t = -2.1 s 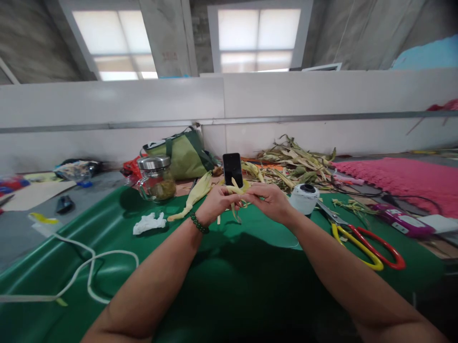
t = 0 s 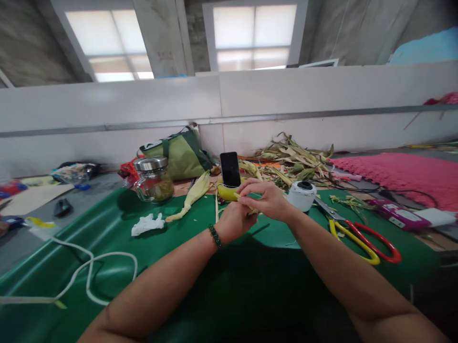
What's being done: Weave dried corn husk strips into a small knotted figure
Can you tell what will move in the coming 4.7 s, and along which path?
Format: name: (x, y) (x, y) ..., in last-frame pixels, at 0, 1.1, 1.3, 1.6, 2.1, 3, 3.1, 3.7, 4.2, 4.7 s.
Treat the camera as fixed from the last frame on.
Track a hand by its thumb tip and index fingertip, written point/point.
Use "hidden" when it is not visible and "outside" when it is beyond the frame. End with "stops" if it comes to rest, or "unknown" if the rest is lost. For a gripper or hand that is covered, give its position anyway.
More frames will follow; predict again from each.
knotted corn husk strips: (243, 201) (253, 197) (241, 188) (241, 189) (238, 188) (243, 189) (243, 189) (246, 190) (241, 192) (234, 187)
left hand: (255, 213)/(252, 220) (257, 202)/(258, 206) (247, 189)/(248, 190) (248, 191)/(246, 193) (245, 188)/(242, 192) (242, 181)/(240, 188) (243, 183)/(240, 189) (238, 185)/(233, 190) (246, 202)/(241, 205) (242, 195)/(241, 188)
right hand: (239, 197)/(241, 202) (263, 170)/(263, 173) (248, 190)/(247, 185) (246, 180)/(252, 189) (257, 169)/(256, 188) (244, 185)/(249, 192) (242, 188)/(245, 192) (245, 194)/(249, 190) (237, 206)/(236, 186) (237, 194)/(243, 201)

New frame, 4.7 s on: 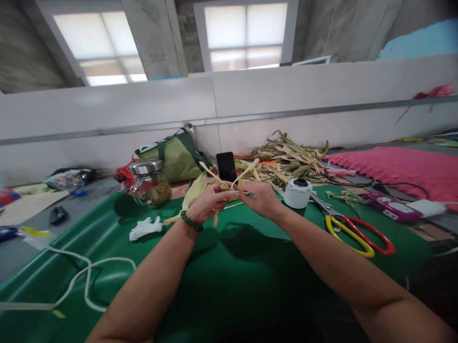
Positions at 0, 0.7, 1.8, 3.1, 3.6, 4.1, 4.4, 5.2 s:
knotted corn husk strips: (230, 187) (221, 188) (233, 190) (236, 193) (242, 203) (246, 185) (242, 187) (230, 188)
left hand: (238, 195)/(237, 188) (232, 191)/(226, 191) (241, 192)/(237, 195) (241, 200)/(238, 206) (253, 217)/(254, 217) (227, 183)/(226, 192) (245, 195)/(242, 185) (238, 189)/(234, 196)
right hand: (234, 194)/(240, 200) (248, 193)/(253, 202) (237, 189)/(246, 199) (236, 195)/(238, 194) (233, 200)/(241, 205) (246, 174)/(253, 182) (245, 178)/(251, 185) (232, 196)/(238, 205)

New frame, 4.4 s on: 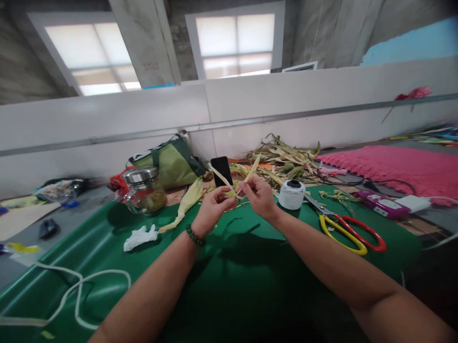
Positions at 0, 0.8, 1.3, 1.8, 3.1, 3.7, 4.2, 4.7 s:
knotted corn husk strips: (237, 191) (225, 193) (224, 192) (231, 197) (232, 195) (235, 195) (230, 194) (231, 195)
left hand: (240, 199)/(237, 189) (233, 194)/(229, 200) (225, 183)/(229, 194) (235, 203)/(235, 210) (224, 183)/(225, 189) (240, 199)/(239, 201) (233, 192)/(235, 196) (238, 200)/(236, 201)
right hand: (239, 182)/(245, 189) (227, 200)/(234, 210) (229, 200)/(235, 209) (230, 197)/(232, 199) (237, 193)/(244, 194) (238, 191)/(243, 186) (232, 193)/(236, 190) (231, 188)/(236, 196)

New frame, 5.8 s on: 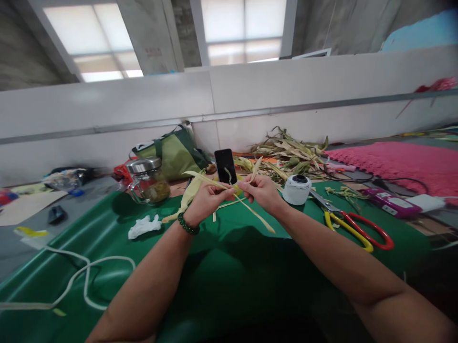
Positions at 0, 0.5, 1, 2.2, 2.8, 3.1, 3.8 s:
knotted corn husk strips: (234, 188) (235, 189) (238, 179) (237, 188) (238, 187) (238, 190) (233, 186)
left hand: (238, 190)/(237, 196) (239, 194)/(237, 194) (236, 181)/(234, 189) (246, 188)/(243, 199) (243, 189)/(241, 189) (245, 192)/(243, 192) (239, 183)/(234, 183)
right hand: (235, 182)/(244, 188) (234, 184)/(243, 190) (243, 173)/(247, 177) (245, 173)/(254, 186) (251, 169)/(255, 187) (244, 181)/(248, 191) (228, 198)/(233, 210)

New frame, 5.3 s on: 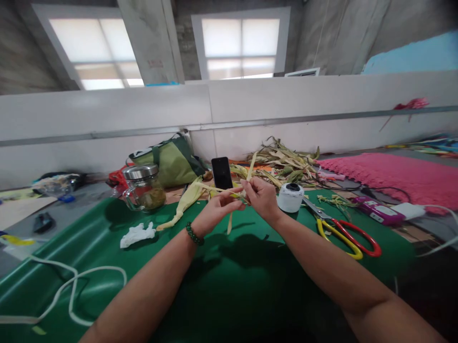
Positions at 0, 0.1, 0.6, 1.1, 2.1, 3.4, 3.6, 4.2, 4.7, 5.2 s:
knotted corn husk strips: (242, 189) (237, 192) (227, 195) (231, 199) (232, 195) (230, 194) (232, 194) (232, 194) (228, 196) (231, 198)
left hand: (244, 206)/(245, 196) (243, 198)/(243, 199) (228, 188)/(229, 197) (235, 195)/(232, 204) (235, 195)/(232, 206) (236, 198)/(235, 195) (235, 199)/(236, 197) (232, 197)/(229, 195) (231, 197)/(228, 196) (237, 199)/(234, 205)
right hand: (241, 181)/(249, 195) (236, 186)/(241, 195) (227, 201)/(225, 182) (231, 195)/(231, 201) (236, 190)/(237, 193) (219, 212)/(219, 216) (227, 197)/(228, 204) (236, 187)/(238, 195) (229, 198)/(229, 208) (228, 204)/(232, 206)

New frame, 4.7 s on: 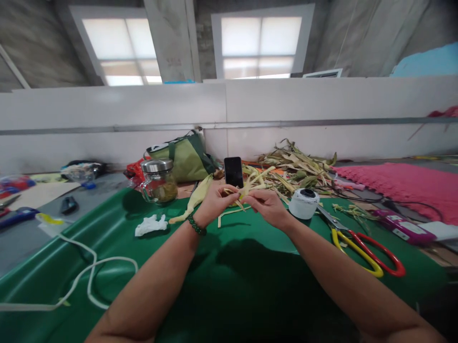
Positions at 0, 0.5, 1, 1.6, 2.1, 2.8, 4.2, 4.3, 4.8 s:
knotted corn husk strips: (241, 195) (243, 198) (243, 192) (242, 196) (242, 198) (242, 199) (246, 196) (249, 197) (250, 205)
left hand: (244, 197)/(241, 195) (251, 199)/(247, 205) (246, 193)/(240, 201) (249, 198)/(243, 205) (242, 203)/(241, 203) (241, 204)/(234, 174) (240, 209)/(238, 174) (238, 212)/(243, 178) (250, 218)/(253, 206)
right hand: (242, 198)/(241, 207) (241, 203)/(244, 206) (248, 191)/(250, 195) (246, 198)/(243, 202) (250, 203)/(256, 212) (249, 207)/(256, 216) (243, 204)/(241, 190) (245, 204)/(240, 192) (248, 198)/(245, 201)

